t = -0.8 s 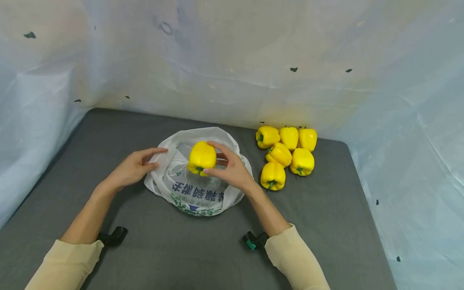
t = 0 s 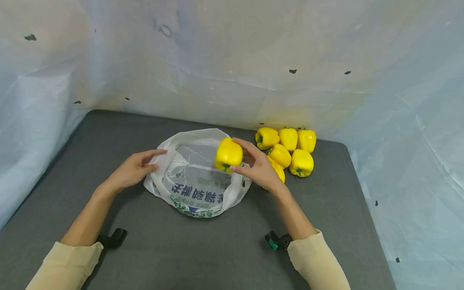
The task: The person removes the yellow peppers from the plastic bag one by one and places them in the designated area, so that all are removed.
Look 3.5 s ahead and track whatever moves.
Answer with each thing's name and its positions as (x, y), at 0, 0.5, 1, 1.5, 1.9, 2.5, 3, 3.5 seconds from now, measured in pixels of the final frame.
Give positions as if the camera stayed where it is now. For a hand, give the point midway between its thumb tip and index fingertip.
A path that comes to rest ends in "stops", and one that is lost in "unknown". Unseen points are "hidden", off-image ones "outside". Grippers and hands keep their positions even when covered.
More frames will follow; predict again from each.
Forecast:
yellow bell pepper: (228, 155) (243, 153) (259, 153) (276, 156) (288, 160) (299, 172) (299, 179) (297, 183)
right hand: (230, 154) (245, 152) (261, 152) (279, 156) (290, 160) (302, 171) (301, 179) (300, 184)

